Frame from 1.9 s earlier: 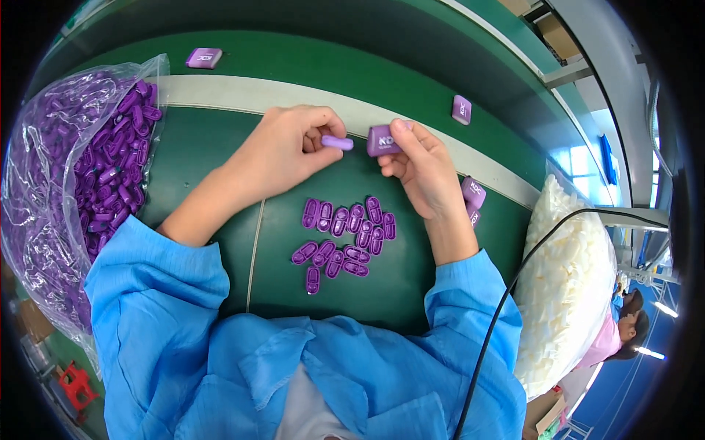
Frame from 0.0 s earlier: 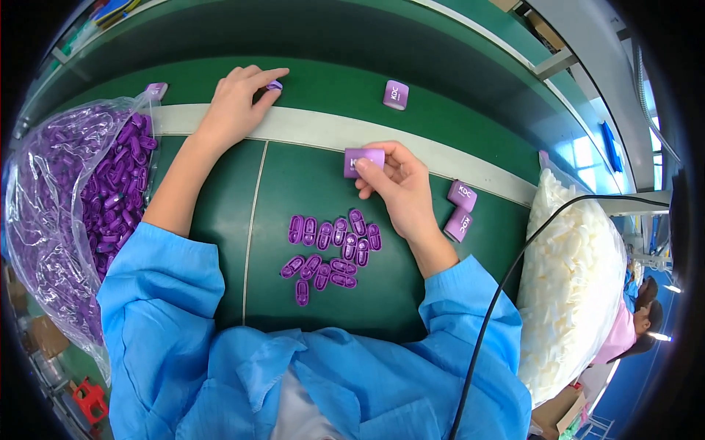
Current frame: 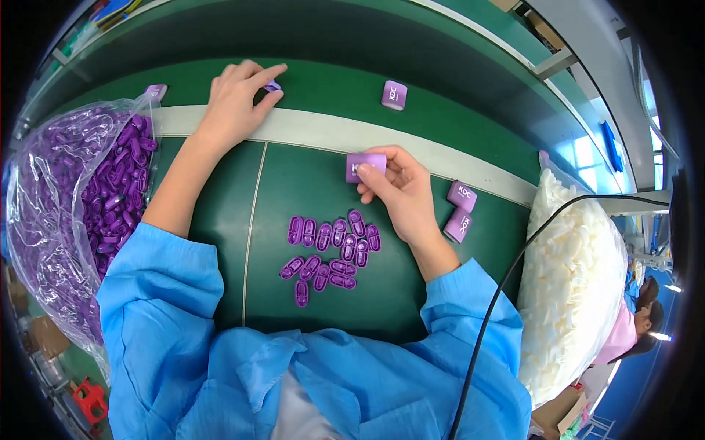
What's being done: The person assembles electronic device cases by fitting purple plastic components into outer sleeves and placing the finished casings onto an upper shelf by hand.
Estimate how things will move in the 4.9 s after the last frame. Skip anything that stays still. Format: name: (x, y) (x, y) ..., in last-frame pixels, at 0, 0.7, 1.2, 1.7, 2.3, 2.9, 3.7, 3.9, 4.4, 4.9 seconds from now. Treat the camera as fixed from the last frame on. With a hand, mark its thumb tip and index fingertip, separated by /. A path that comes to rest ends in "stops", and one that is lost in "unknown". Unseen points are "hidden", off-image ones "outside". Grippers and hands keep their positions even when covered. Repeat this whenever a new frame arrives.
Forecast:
lavender plastic cap: (271, 86) (199, 85) stops
purple KDC sleeve: (366, 168) (404, 167) (422, 168) stops
purple KDC sleeve: (393, 95) (393, 95) (362, 79) (332, 82) (337, 147) (354, 146) (341, 157) (338, 157) (327, 159) (343, 141)
dark purple plastic end cap: (295, 230) (290, 199) (294, 211) (285, 152) (288, 144) (312, 142) (316, 155) (316, 156) (308, 156) (318, 134)
dark purple plastic end cap: (308, 232) (301, 202) (310, 219) stops
left hand: (271, 82)/(279, 64) (291, 208)/(294, 187) (299, 220)/(304, 200) (287, 157)/(295, 133) (294, 154)/(303, 140) (319, 158)/(326, 139) (323, 171)/(328, 152) (324, 171)/(327, 150) (327, 185)/(318, 140) (336, 197)/(316, 120)
right hand: (360, 168)/(361, 155) (404, 166)/(415, 156) (351, 82)/(385, 91) (324, 141)/(345, 135) (328, 162)/(336, 134) (346, 163)/(347, 137) (347, 170)/(345, 147) (347, 171)/(347, 147) (342, 173)/(346, 149) (339, 153)/(344, 131)

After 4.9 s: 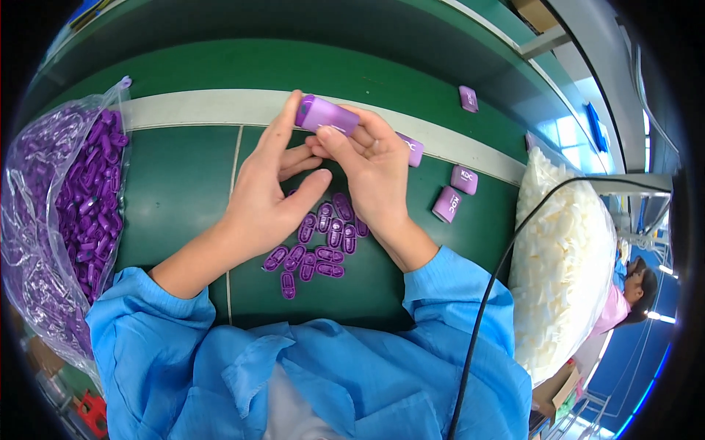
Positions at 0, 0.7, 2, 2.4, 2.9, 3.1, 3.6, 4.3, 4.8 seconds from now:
purple KDC sleeve: (332, 117) (293, 76) (85, 101) stops
purple KDC sleeve: (468, 99) (468, 99) (338, 144) (324, 130) (318, 136) (319, 136) (313, 134) (317, 138) (320, 170)
dark purple plastic end cap: (304, 110) (274, 67) (168, 69) stops
dark purple plastic end cap: (295, 204) (295, 204) (303, 179) (298, 121) (306, 135) (308, 134) (306, 131) (307, 136) (311, 165)
left hand: (322, 179)/(299, 98) (275, 72)/(268, 56) (293, 187)/(308, 163) (299, 132)/(307, 109) (305, 150)/(310, 124) (308, 151)/(311, 125) (317, 176)/(296, 114) (302, 147)/(307, 122) (306, 179)/(313, 156)
right hand: (325, 132)/(329, 109) (351, 109)/(376, 72) (349, 154)/(346, 129) (336, 143)/(336, 117) (331, 152)/(334, 123) (332, 153)/(334, 124) (324, 149)/(333, 123) (323, 151)/(326, 124) (330, 184)/(333, 168)

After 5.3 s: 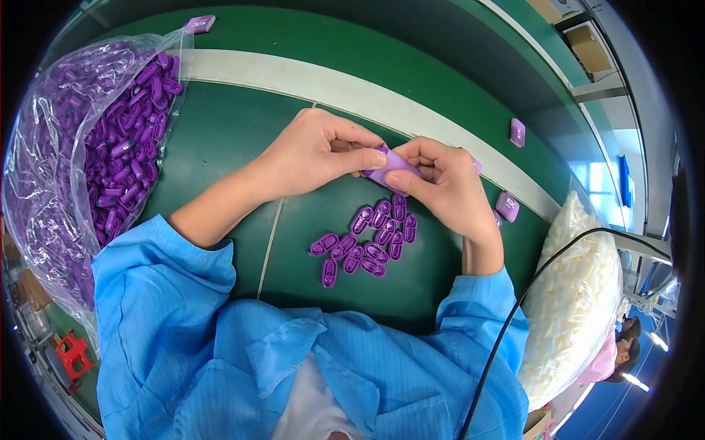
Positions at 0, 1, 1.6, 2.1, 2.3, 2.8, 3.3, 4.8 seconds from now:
purple KDC sleeve: (393, 172) (410, 133) (393, 139) (388, 142) (381, 138) (395, 132) (306, 36) (253, 32)
purple KDC sleeve: (517, 132) (517, 132) (517, 132) (517, 132) (517, 132) (517, 132) (450, 83) (405, 147)
dark purple plastic end cap: (378, 155) (371, 132) (361, 128) (360, 135) (356, 132) (373, 124) (289, 29) (237, 30)
dark purple plastic end cap: (361, 219) (361, 219) (361, 219) (361, 219) (361, 219) (361, 219) (361, 219) (379, 133)
left hand: (378, 158)/(380, 149) (369, 148)/(376, 127) (365, 141)/(371, 119) (368, 150)/(373, 128) (377, 163)/(370, 114) (372, 153)/(375, 95) (301, 30)/(290, 23) (379, 151)/(383, 127)
right hand: (390, 176)/(393, 162) (413, 130)/(411, 118) (398, 152)/(400, 124) (395, 158)/(396, 130) (392, 153)/(398, 128) (391, 145)/(400, 120) (446, 76)/(464, 77) (399, 157)/(401, 136)

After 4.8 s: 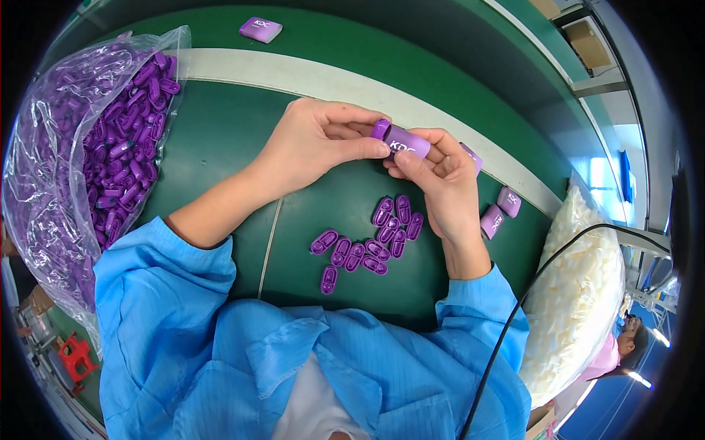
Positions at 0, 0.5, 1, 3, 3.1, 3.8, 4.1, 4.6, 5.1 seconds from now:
purple KDC sleeve: (407, 144) (404, 142) (405, 146) (393, 126) (395, 128) (389, 137) (383, 139) (391, 124) (345, 32)
dark purple plastic end cap: (380, 130) (383, 136) (380, 140) (369, 111) (372, 115) (368, 126) (364, 132) (369, 118) (327, 30)
left hand: (380, 148)/(385, 124) (381, 175)/(386, 114) (368, 171)/(379, 114) (365, 123)/(373, 104) (366, 126)/(374, 106) (364, 138)/(373, 112) (368, 162)/(370, 112) (376, 148)/(377, 99) (346, 40)/(336, 26)
right hand: (400, 154)/(402, 133) (401, 153)/(406, 133) (396, 156)/(399, 134) (395, 128)/(398, 116) (396, 131)/(399, 118) (385, 151)/(391, 132) (385, 151)/(395, 136) (385, 129)/(396, 118) (483, 140)/(487, 132)

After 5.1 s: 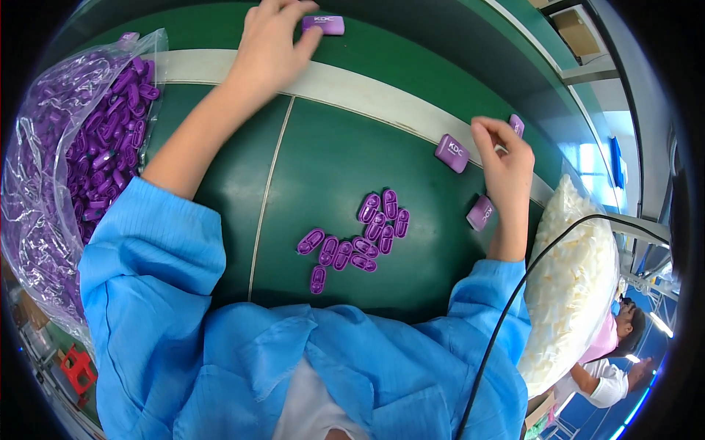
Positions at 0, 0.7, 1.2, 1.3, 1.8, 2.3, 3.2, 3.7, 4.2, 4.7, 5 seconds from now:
purple KDC sleeve: (452, 153) (385, 133) (384, 130) (387, 131) (384, 134) (371, 138) (270, 30) stops
purple KDC sleeve: (325, 25) (164, 18) stops
purple KDC sleeve: (517, 125) (517, 125) (517, 125) (517, 125) (517, 125) (517, 125) (457, 94) (399, 140) (396, 139) (379, 141) (386, 137)
dark purple plastic end cap: (306, 24) (261, 20) (261, 20) (261, 20) (261, 20) (261, 20) (261, 20) (261, 20) (261, 20) (261, 20) hidden
dark purple plastic end cap: (369, 207) (355, 108) (363, 119) (363, 123) (361, 126) (353, 128) (255, 28) stops
dark purple plastic end cap: (390, 203) (390, 203) (390, 203) (390, 203) (390, 203) (390, 203) (390, 203) (364, 122) (369, 131) (358, 133) (364, 124)
left hand: (326, 33)/(316, 20) (350, 129)/(358, 116) (357, 134)/(362, 125) (356, 136)/(362, 123) (359, 142)/(367, 121) (358, 174)/(358, 109) (375, 192)/(405, 178) (368, 139)/(375, 122) (368, 143)/(378, 119) (368, 177)/(359, 113) (360, 172)/(355, 100)
right hand: (471, 130)/(475, 122) (385, 141)/(393, 123) (381, 141)/(387, 118) (380, 143)/(386, 120) (379, 147)/(388, 124) (373, 145)/(387, 126) (448, 94)/(468, 88) (401, 139)/(396, 127) (395, 145)/(396, 125) (379, 151)/(393, 132) (373, 140)/(388, 122)

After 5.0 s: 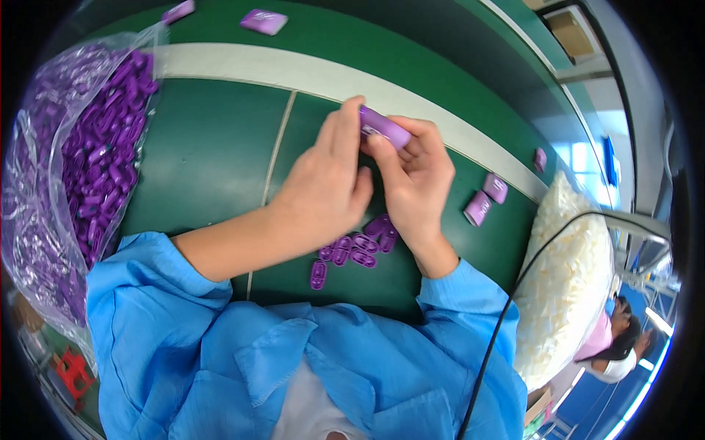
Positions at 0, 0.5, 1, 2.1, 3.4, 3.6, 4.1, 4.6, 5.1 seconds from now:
purple KDC sleeve: (388, 130) (342, 32) (329, 37) (243, 22) stops
purple KDC sleeve: (495, 188) (495, 188) (473, 172) (384, 110) (380, 119) (381, 120) (377, 119) (373, 125) (386, 110)
dark purple plastic end cap: (365, 119) (326, 21) (310, 31) (225, 22) stops
dark purple plastic end cap: (406, 216) (406, 216) (406, 216) (357, 105) (359, 114) (360, 113) (359, 110) (357, 117) (362, 103)
left hand: (359, 167)/(354, 96) (336, 27)/(325, 21) (320, 34)/(308, 20) (361, 120)/(369, 95) (359, 122)/(365, 109) (359, 121)/(368, 113) (359, 118)/(364, 108) (359, 135)/(360, 112) (366, 119)/(362, 102)
right hand: (372, 136)/(386, 119) (497, 148)/(504, 151) (479, 154)/(489, 156) (387, 116)/(381, 103) (383, 131)/(384, 111) (383, 130)/(381, 112) (381, 129)/(384, 108) (375, 139)/(382, 115) (379, 123)/(385, 97)

